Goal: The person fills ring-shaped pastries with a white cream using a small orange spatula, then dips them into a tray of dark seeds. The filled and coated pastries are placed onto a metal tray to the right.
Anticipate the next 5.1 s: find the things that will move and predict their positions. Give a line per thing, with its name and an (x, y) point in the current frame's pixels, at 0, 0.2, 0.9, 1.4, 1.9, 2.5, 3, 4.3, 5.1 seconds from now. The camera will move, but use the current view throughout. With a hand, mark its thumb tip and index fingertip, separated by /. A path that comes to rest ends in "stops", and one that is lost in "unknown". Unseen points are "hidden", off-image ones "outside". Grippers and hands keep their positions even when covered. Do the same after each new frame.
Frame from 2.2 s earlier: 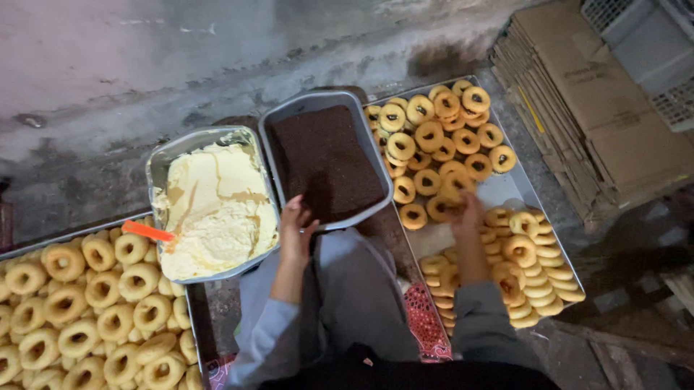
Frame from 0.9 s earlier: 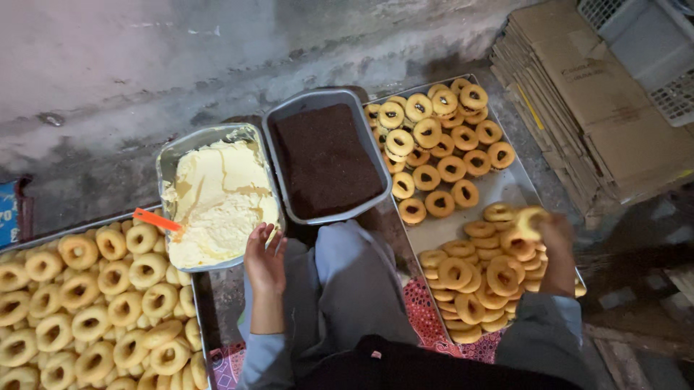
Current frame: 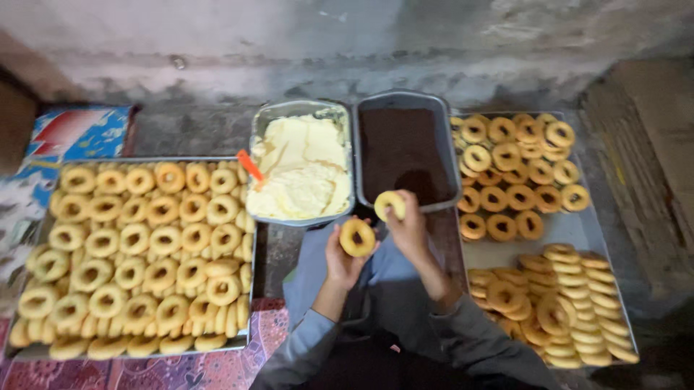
golden ring pastry: (357, 238) (316, 237) (290, 240) (289, 239) (292, 235) (386, 195) (390, 181) (549, 165) (533, 161)
golden ring pastry: (389, 206) (318, 232) (290, 214) (289, 220) (293, 220) (415, 192) (429, 186) (550, 162) (533, 158)
left hand: (335, 228)/(357, 219) (295, 228)/(315, 218) (265, 235)/(282, 225) (270, 233)/(285, 221) (271, 230)/(290, 219) (384, 193)/(387, 202) (387, 180)/(393, 187) (369, 194)/(360, 179) (350, 205)/(346, 190)
right hand: (387, 206)/(396, 194) (323, 249)/(321, 233) (293, 229)/(285, 224) (296, 232)/(288, 227) (300, 235)/(289, 228) (414, 197)/(410, 189) (444, 186)/(439, 177) (556, 161)/(553, 161) (567, 250)/(616, 262)

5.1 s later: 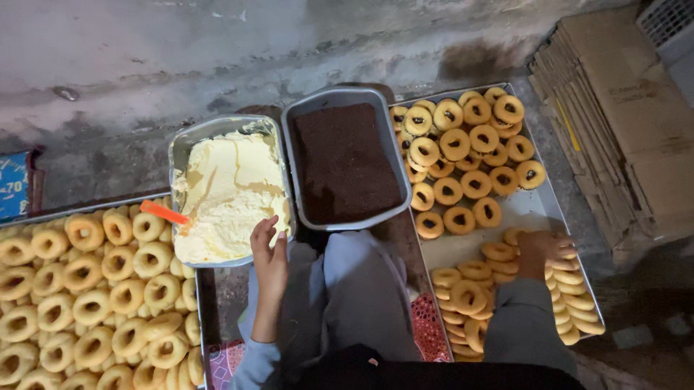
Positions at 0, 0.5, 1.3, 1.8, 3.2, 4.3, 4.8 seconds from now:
golden ring pastry: hidden (522, 248) (273, 281) (226, 282) (226, 276) (263, 252) (341, 193)
golden ring pastry: hidden (519, 245) (279, 277) (223, 257) (213, 272) (267, 227) (374, 183)
left hand: (282, 234)/(275, 218) (278, 260)/(273, 246) (249, 271)/(270, 257) (201, 283)/(224, 266) (206, 277)/(221, 260) (248, 256)/(260, 241) (338, 200)/(338, 191)
right hand: (522, 228)/(569, 233) (523, 238)/(557, 235) (279, 274)/(276, 255) (232, 271)/(221, 259) (229, 281)/(218, 273) (277, 238)/(271, 227) (387, 182)/(386, 173)

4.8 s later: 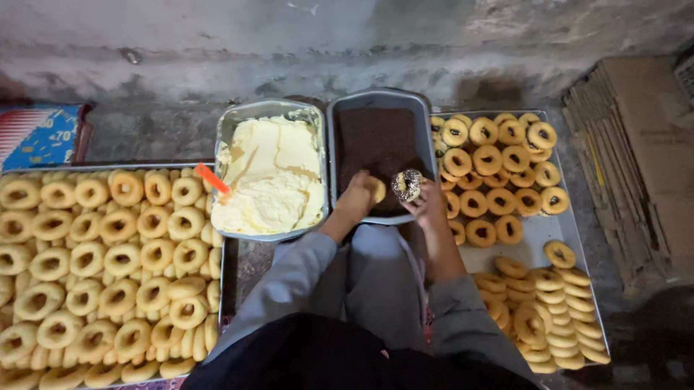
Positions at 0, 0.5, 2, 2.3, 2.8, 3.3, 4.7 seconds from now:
golden ring pastry: (374, 191) (368, 184) (545, 164) stops
golden ring pastry: (408, 185) (392, 174) (546, 161) stops
golden ring pastry: (560, 255) (560, 255) (560, 255) (560, 255) (560, 255) (534, 259) hidden
left hand: (370, 197)/(371, 188) (356, 188)/(367, 183) (323, 230)/(315, 215) (318, 234)/(311, 220) (308, 242)/(302, 229) (290, 254)/(283, 241) (311, 275)/(312, 266)
right hand: (421, 186)/(420, 178) (395, 187)/(398, 173) (551, 157)/(545, 162) (568, 204)/(590, 207) (545, 247)/(560, 256) (528, 244)/(530, 250) (481, 263)/(494, 249)

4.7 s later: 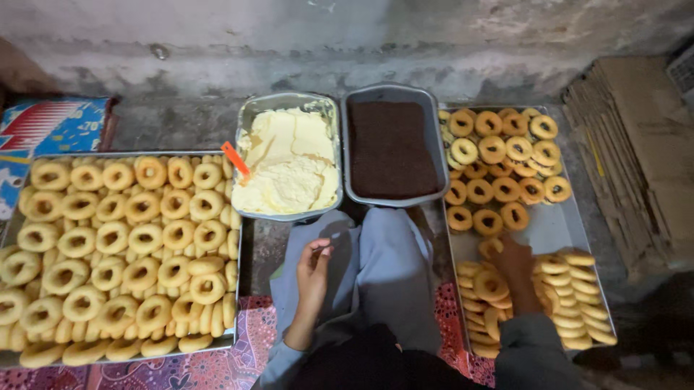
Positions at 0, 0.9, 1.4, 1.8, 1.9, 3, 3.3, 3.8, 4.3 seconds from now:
golden ring pastry: hidden hidden (472, 254) (389, 251) (361, 245) (271, 239) stops
golden ring pastry: (492, 249) (485, 247) (473, 248) (395, 243) (365, 239) (287, 189) (279, 204) (281, 200) (284, 216)
left hand: (326, 251)/(327, 243) (328, 254)/(328, 246) (325, 251)/(326, 244) (364, 259)/(364, 247) (360, 256)/(359, 244) (248, 239)/(263, 227) (253, 233)/(268, 220) (249, 235)/(266, 222) (247, 237)/(264, 223)
right hand: (487, 249)/(500, 236) (475, 239)/(484, 235) (471, 245)/(481, 241) (401, 245)/(392, 237) (371, 239)/(362, 230) (285, 200)/(281, 190) (283, 224)/(278, 211) (287, 213)/(278, 201) (289, 234)/(278, 222)

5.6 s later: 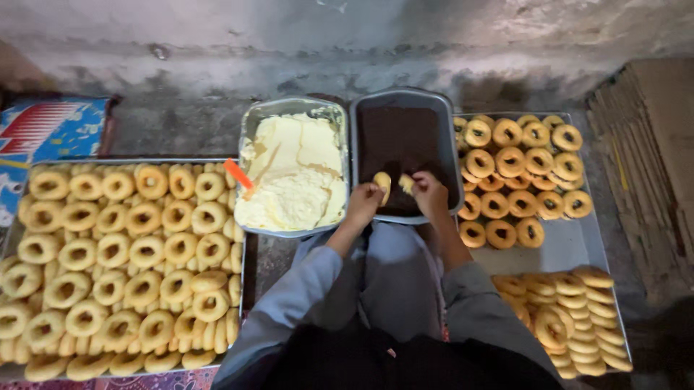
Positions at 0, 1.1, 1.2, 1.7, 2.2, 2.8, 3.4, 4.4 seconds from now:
golden ring pastry: (381, 188) (402, 176) (422, 179) (576, 235) (555, 231) stops
golden ring pastry: (408, 184) (405, 169) (424, 175) (579, 232) (556, 228) stops
golden ring pastry: hidden hidden hidden (498, 306) (498, 306) (492, 313) (477, 307) (401, 250)
golden ring pastry: hidden hidden hidden hidden hidden hidden (479, 313) (373, 259)
left hand: (383, 191)/(380, 194) (389, 180)/(399, 175) (403, 179)/(407, 177) (385, 200)/(376, 183) (353, 217)/(348, 207) (325, 235)/(323, 226) (310, 251)/(309, 242) (357, 265)/(361, 254)
right hand: (417, 185)/(418, 178) (419, 171)/(415, 169) (440, 177)/(431, 175) (588, 227)/(580, 227) (563, 224)/(556, 227) (484, 302)/(483, 291) (474, 305)/(476, 283) (397, 247)/(394, 235)

